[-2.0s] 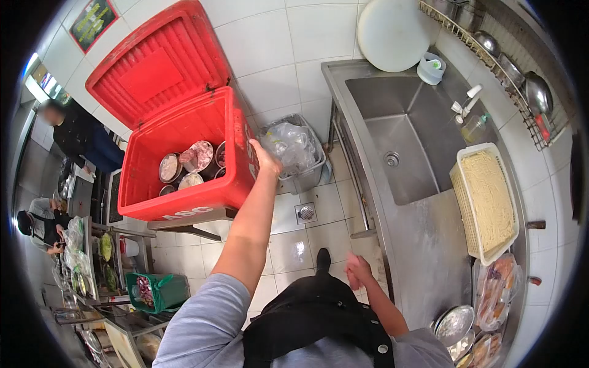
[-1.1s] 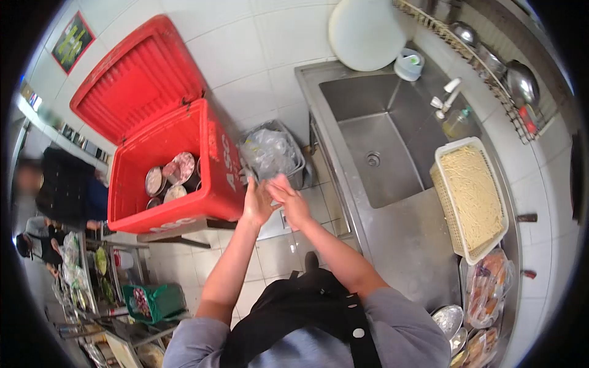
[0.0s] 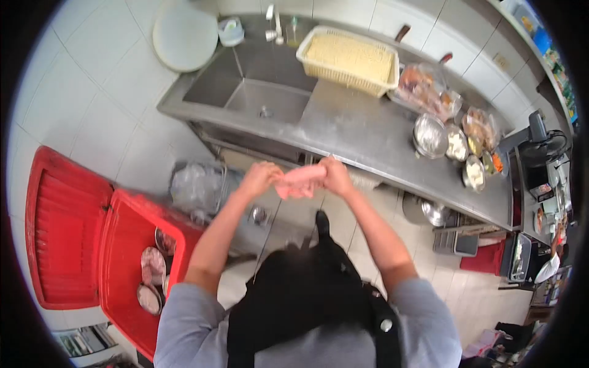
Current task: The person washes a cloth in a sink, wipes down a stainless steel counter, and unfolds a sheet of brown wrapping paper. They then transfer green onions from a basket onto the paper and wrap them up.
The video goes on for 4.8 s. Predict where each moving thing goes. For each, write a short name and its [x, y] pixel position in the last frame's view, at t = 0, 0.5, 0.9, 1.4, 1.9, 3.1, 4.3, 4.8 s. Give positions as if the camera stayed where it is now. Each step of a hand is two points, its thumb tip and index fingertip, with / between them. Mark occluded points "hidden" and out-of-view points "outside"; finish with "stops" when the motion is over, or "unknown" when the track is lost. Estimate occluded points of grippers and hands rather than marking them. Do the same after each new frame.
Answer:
pink cloth: [300, 181] [283, 156] [282, 129] [285, 94] [262, 60] [272, 61] [268, 55] [261, 51]
left hand: [276, 176]/[278, 170] [272, 154]/[270, 134] [281, 104]/[285, 112] [255, 59]/[260, 66] [263, 30]/[262, 30] [271, 40]/[276, 44] [269, 41]/[272, 49] [262, 46]/[260, 41]
right hand: [313, 177]/[319, 165] [288, 148]/[291, 138] [289, 127]/[290, 105] [289, 84]/[288, 86] [268, 48]/[271, 50] [271, 37]/[274, 41] [269, 34]/[272, 41] [262, 37]/[268, 39]

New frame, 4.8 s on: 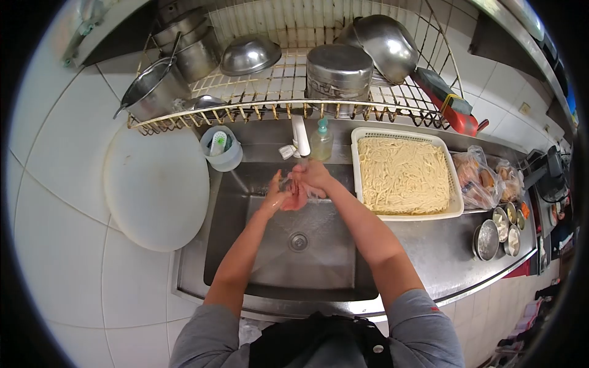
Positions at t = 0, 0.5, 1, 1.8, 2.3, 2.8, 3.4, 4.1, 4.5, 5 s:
pink cloth: [294, 196] [303, 183] [305, 181] [307, 185] [305, 187] [310, 177] [314, 190] [305, 189] [304, 189] [315, 197]
left hand: [292, 186]/[281, 171] [300, 181]/[297, 170] [298, 173]/[314, 180] [297, 159]/[301, 173] [298, 174]/[309, 179] [300, 168]/[308, 169] [316, 175]/[310, 177] [284, 152]/[281, 146] [284, 151]/[283, 148] [301, 172]/[298, 177]
right hand: [292, 175]/[298, 174] [312, 169]/[305, 172] [296, 177]/[303, 178] [309, 173]/[305, 173] [302, 183]/[307, 173] [297, 176]/[305, 172] [319, 173]/[306, 177] [318, 175]/[302, 179] [317, 176]/[302, 180] [312, 199]/[317, 190]

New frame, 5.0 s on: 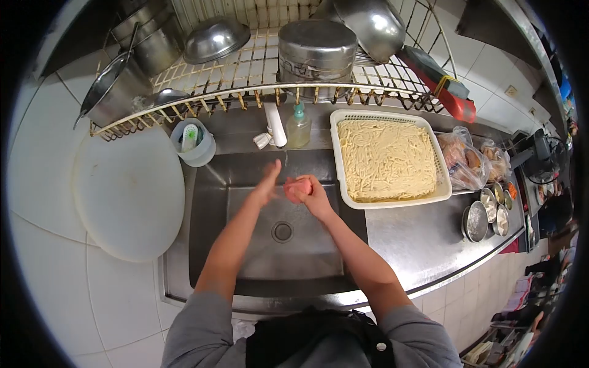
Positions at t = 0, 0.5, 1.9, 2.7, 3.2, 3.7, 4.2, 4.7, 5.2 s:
pink cloth: [295, 189] [316, 220] [328, 270] [448, 342] [457, 363] outside outside outside hidden
left hand: [279, 162]/[276, 167] [310, 207]/[307, 208] [336, 299]/[340, 298] [438, 343]/[447, 334] [459, 355]/[462, 352] outside outside outside unknown
right hand: [292, 191]/[297, 180] [323, 202]/[319, 203] [327, 261]/[321, 260] [468, 337]/[463, 331] [475, 355]/[476, 352] outside outside unknown

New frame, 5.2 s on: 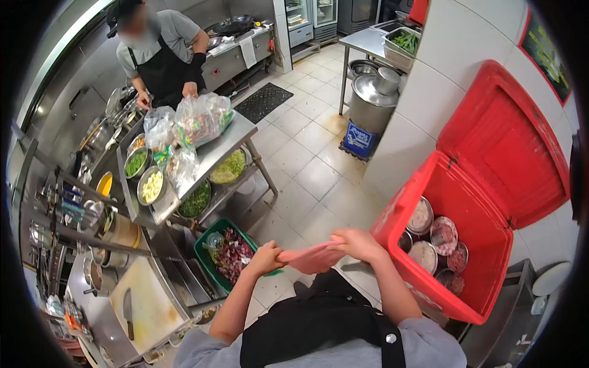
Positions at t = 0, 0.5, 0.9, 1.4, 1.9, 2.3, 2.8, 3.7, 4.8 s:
pink cloth: [313, 258] [318, 140] [302, 93] [317, 35] [304, 20] [315, 23] [325, 16] [359, 11] [373, 30]
left hand: [284, 262]/[281, 255] [287, 144]/[284, 135] [274, 91]/[276, 90] [294, 28]/[296, 29] [287, 20]/[289, 18] [296, 24]/[297, 23] [311, 13]/[311, 14] [351, 11]/[355, 10] [368, 18]/[370, 19]
right hand: [332, 247]/[338, 239] [349, 132]/[352, 125] [323, 86]/[330, 77] [344, 31]/[343, 32] [327, 16]/[326, 14] [329, 19]/[329, 20] [341, 16]/[343, 17] [360, 11]/[361, 15] [372, 30]/[377, 30]

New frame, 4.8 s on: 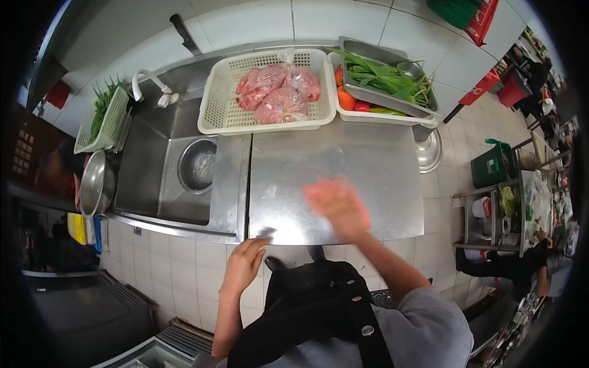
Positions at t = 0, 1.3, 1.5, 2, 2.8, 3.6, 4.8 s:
pink cloth: [333, 200] [318, 161] [257, 202] [248, 209] [384, 155] [404, 148] [373, 153]
left hand: [264, 251]/[266, 242] [221, 237]/[224, 231] [218, 242]/[221, 236] [216, 240]/[218, 234] [224, 235]/[227, 229] [257, 232]/[260, 226] [247, 226]/[250, 219]
right hand: [323, 206]/[317, 190] [293, 167]/[302, 154] [242, 215]/[233, 200] [235, 223]/[229, 211] [367, 155]/[376, 139] [391, 146]/[394, 134] [349, 165]/[359, 146]

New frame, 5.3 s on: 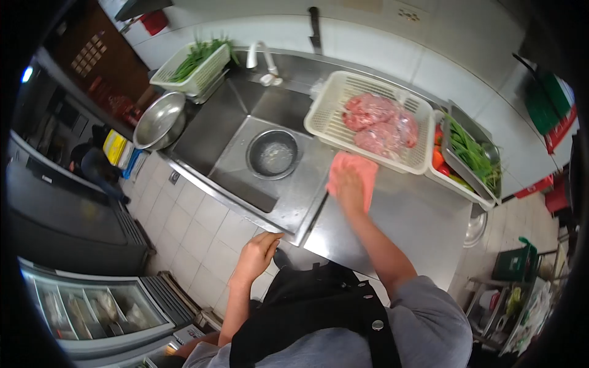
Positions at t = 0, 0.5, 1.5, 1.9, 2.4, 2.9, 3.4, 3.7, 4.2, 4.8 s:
pink cloth: [352, 178] [308, 172] [186, 173] [171, 162] [198, 177] [195, 188] [271, 190] [273, 186] [149, 127] [187, 120]
large steel colander bowl: [160, 121] [160, 121] [160, 121] [160, 121] [162, 124] [190, 138] [265, 147] stops
left hand: [278, 242]/[281, 236] [184, 237]/[186, 232] [156, 201]/[158, 197] [134, 158]/[140, 160] [153, 146]/[158, 147] [166, 159]/[172, 162] [204, 152]/[205, 149] [187, 154]/[191, 149] [145, 163]/[149, 160] [125, 163]/[128, 162]
right hand: [333, 186]/[334, 171] [300, 180]/[304, 159] [183, 175]/[190, 169] [172, 171]/[171, 158] [191, 174]/[203, 168] [196, 163]/[203, 169] [276, 172]/[280, 174] [264, 181]/[271, 187] [147, 131]/[148, 122] [182, 117]/[187, 110]

